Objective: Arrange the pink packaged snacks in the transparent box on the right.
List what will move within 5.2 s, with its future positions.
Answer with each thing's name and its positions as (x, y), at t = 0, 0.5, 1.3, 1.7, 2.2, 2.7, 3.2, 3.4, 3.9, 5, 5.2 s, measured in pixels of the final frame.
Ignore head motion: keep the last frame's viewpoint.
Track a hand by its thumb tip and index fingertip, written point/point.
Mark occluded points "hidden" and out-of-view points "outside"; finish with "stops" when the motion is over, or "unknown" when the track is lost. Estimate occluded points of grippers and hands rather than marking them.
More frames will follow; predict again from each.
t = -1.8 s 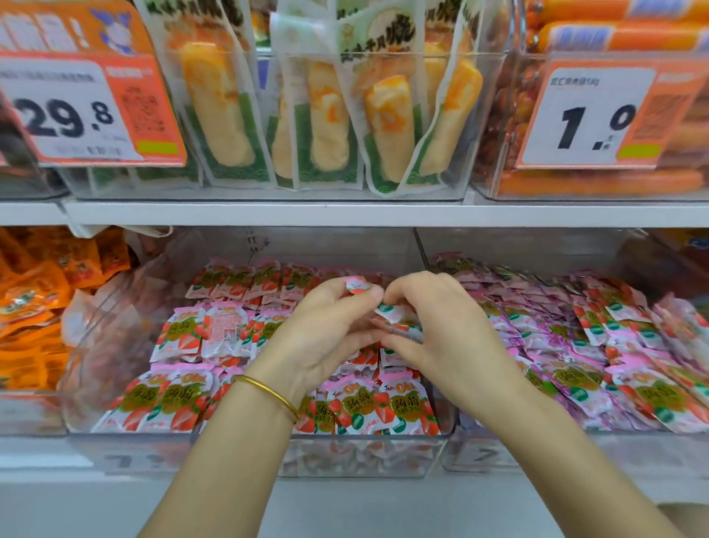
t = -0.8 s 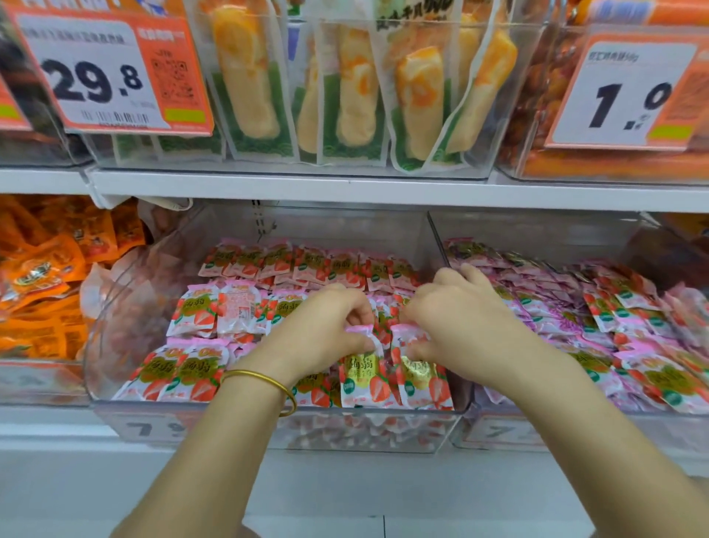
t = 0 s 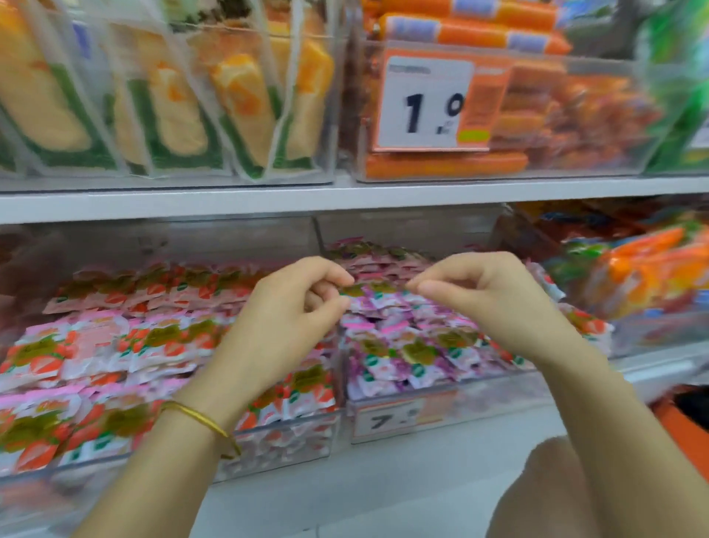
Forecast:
pink peach jelly pouch: hidden (509, 336) (446, 288) (440, 290) (437, 290) (427, 285) (184, 332) (192, 381) (206, 407) hidden hidden
pink peach jelly pouches: hidden hidden (523, 346) (513, 349) (513, 327) (492, 303) (277, 312) (251, 362) (261, 389) (291, 378) hidden
left hand: (351, 297)/(364, 286) (468, 306)/(489, 303) (458, 291)/(440, 270) (451, 294)/(438, 271) (448, 290)/(442, 271) (431, 292)/(430, 260) (188, 323)/(173, 313) (196, 371)/(186, 330) (239, 383)/(247, 348) (305, 322)/(306, 305) (307, 337)/(314, 330)
right hand: (424, 284)/(417, 287) (487, 351)/(513, 330) (498, 313)/(495, 305) (487, 344)/(482, 313) (488, 315)/(511, 298) (490, 292)/(488, 269) (281, 298)/(273, 271) (233, 348)/(229, 316) (259, 374)/(262, 338) (397, 299)/(386, 292) (430, 307)/(421, 303)

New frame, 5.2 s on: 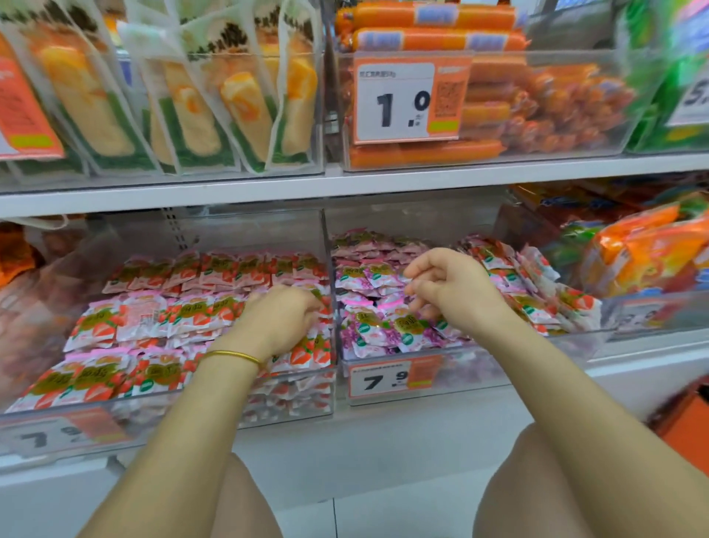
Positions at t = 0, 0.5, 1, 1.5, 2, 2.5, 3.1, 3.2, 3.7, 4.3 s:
pink peach jelly pouch: hidden (521, 305) (505, 269) (459, 247) (456, 245) (442, 246) (402, 255) (367, 258) (199, 291) (165, 305)
pink peach jelly pouches: hidden hidden hidden (503, 305) (492, 316) (491, 302) (455, 258) (427, 261) (282, 270) (272, 272)
left hand: (312, 313)/(320, 308) (451, 259)/(469, 243) (513, 246)/(522, 265) (462, 252)/(466, 243) (458, 250)/(470, 238) (444, 249)/(450, 238) (406, 263)/(414, 243) (373, 266)/(382, 247) (199, 295)/(193, 291) (225, 276)/(219, 275)
right hand: (419, 284)/(408, 279) (527, 290)/(529, 287) (527, 252)/(510, 261) (512, 317)/(505, 276) (481, 302)/(496, 279) (471, 293)/(488, 276) (447, 244)/(447, 225) (418, 247)/(419, 223) (272, 246)/(272, 224) (264, 249)/(269, 235)

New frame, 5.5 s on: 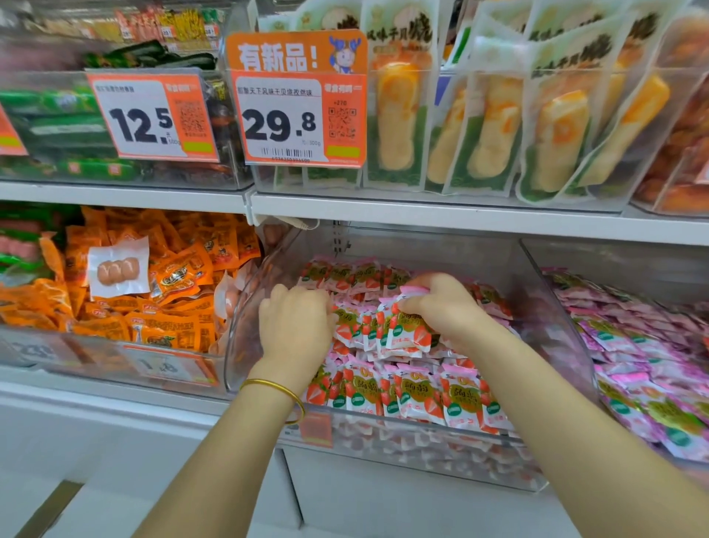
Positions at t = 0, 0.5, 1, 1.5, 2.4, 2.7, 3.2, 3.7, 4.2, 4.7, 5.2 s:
pink peach jelly pouches: (403, 322) (377, 315) (418, 320) hidden hidden hidden hidden hidden hidden hidden hidden
pink peach jelly pouches: hidden hidden hidden hidden outside outside outside outside (639, 318) (412, 320) (367, 379)
pink peach jelly pouches: hidden hidden hidden hidden hidden outside outside outside (634, 322) (457, 319) (429, 356)
left hand: (329, 305)/(319, 306) (341, 317)/(342, 316) (398, 334)/(396, 299) (476, 326)/(475, 298) outside outside outside outside (588, 311)/(586, 302) (424, 305)/(399, 293) (385, 363)/(358, 335)
right hand: (397, 302)/(411, 281) (374, 290)/(387, 287) (404, 303)/(418, 294) (541, 313)/(531, 306) (704, 331)/outside outside outside outside/(705, 303) (622, 298)/(603, 295) (454, 301)/(457, 305) (421, 334)/(435, 338)

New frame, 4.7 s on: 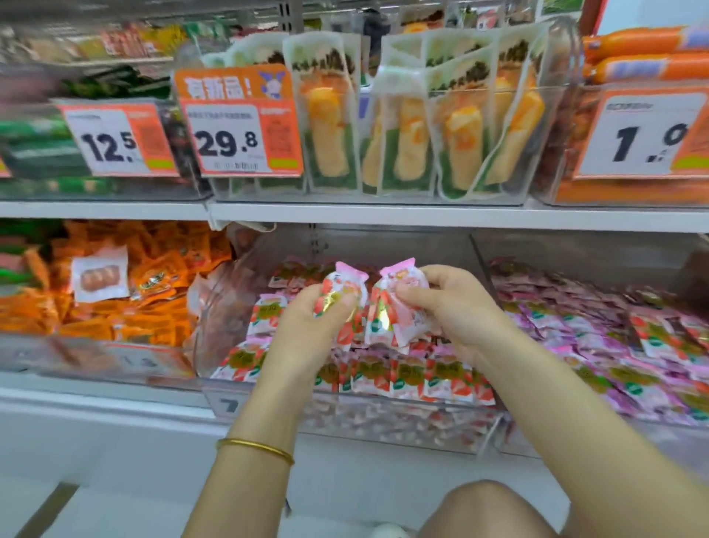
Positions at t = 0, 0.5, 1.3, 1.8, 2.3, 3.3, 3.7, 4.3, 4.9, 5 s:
pink peach jelly pouches: (343, 305) (318, 361) hidden hidden hidden hidden hidden hidden hidden hidden
pink peach jelly pouches: (397, 305) (379, 341) (386, 366) (396, 376) hidden hidden hidden hidden hidden hidden
pink peach jelly pouches: hidden hidden hidden hidden (693, 335) (671, 344) outside (652, 295) (659, 306) (651, 306)
left hand: (364, 294)/(349, 285) (342, 349)/(319, 326) (372, 368)/(369, 356) (373, 360)/(370, 342) (675, 313)/(679, 300) (631, 288)/(650, 280) (695, 305)/(701, 295) (660, 302)/(653, 288) (654, 306)/(653, 293) (648, 306)/(647, 293)
right hand: (394, 290)/(395, 293) (372, 321)/(384, 324) (375, 326)/(378, 344) (396, 357)/(384, 344) outside (675, 345)/(685, 316) (680, 289)/(703, 269) outside outside/(706, 359) outside

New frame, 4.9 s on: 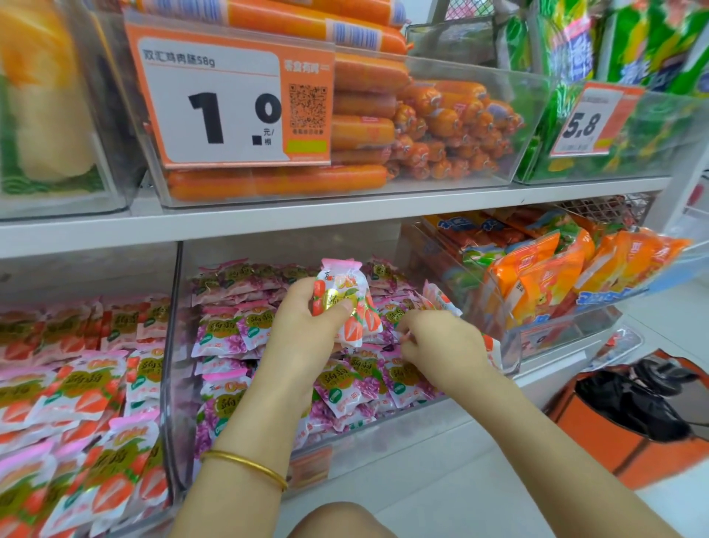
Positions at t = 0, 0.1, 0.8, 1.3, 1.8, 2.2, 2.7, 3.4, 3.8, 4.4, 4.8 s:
pink peach jelly pouches: (346, 301) (341, 302) outside outside (16, 420) outside outside hidden hidden hidden hidden
pink peach jelly pouch: (421, 353) (412, 323) (11, 380) (86, 379) (127, 348) (87, 469) (89, 472) (89, 472) (89, 472) hidden hidden
left hand: (350, 297)/(347, 284) (346, 299)/(344, 285) (31, 365)/(30, 352) outside (63, 385)/(47, 362) outside/(29, 381) (90, 453)/(88, 390) (80, 452)/(67, 380) (75, 454)/(70, 383) (73, 400)/(59, 329) (396, 317)/(397, 289)
right hand: (408, 331)/(406, 329) (414, 303)/(407, 300) (52, 348)/(70, 350) (131, 342)/(108, 353) (133, 320)/(125, 290) (77, 420)/(89, 395) (122, 374)/(114, 363) (165, 366)/(162, 380) (84, 386)/(87, 403) (169, 329)/(151, 315) (446, 336)/(431, 314)

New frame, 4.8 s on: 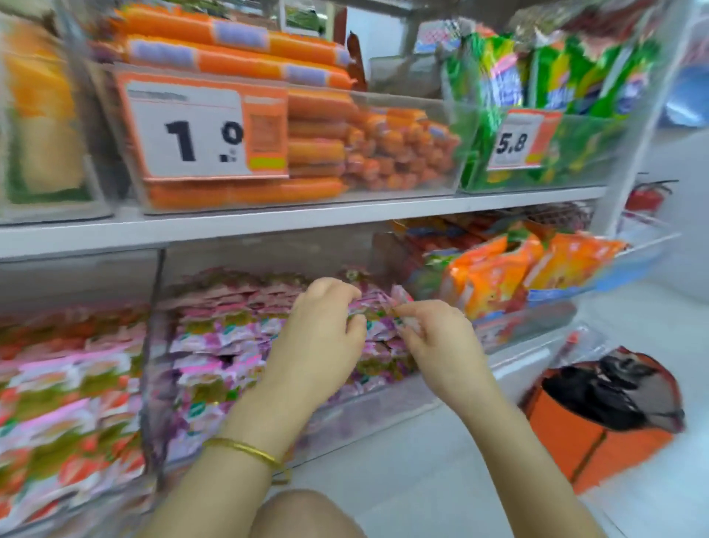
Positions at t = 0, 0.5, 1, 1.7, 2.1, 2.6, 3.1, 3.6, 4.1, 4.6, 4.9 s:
pink peach jelly pouch: hidden hidden (350, 286) (269, 296) (91, 336) outside outside hidden hidden hidden hidden
pink peach jelly pouch: hidden hidden (361, 278) (293, 278) (155, 320) outside outside (28, 476) hidden hidden hidden
left hand: (356, 310)/(358, 286) (334, 310)/(347, 291) (363, 303)/(353, 271) (291, 299)/(282, 276) (139, 349)/(86, 321) outside outside outside (296, 321)/(313, 310) (337, 300)/(354, 295) (342, 303)/(358, 299)
right hand: (405, 329)/(392, 309) (396, 306)/(396, 291) (350, 268)/(354, 270) (289, 282)/(290, 272) (122, 342)/(147, 322) outside outside (3, 437)/(28, 410) (360, 324)/(350, 319) (407, 330)/(407, 318) (411, 296)/(419, 314)

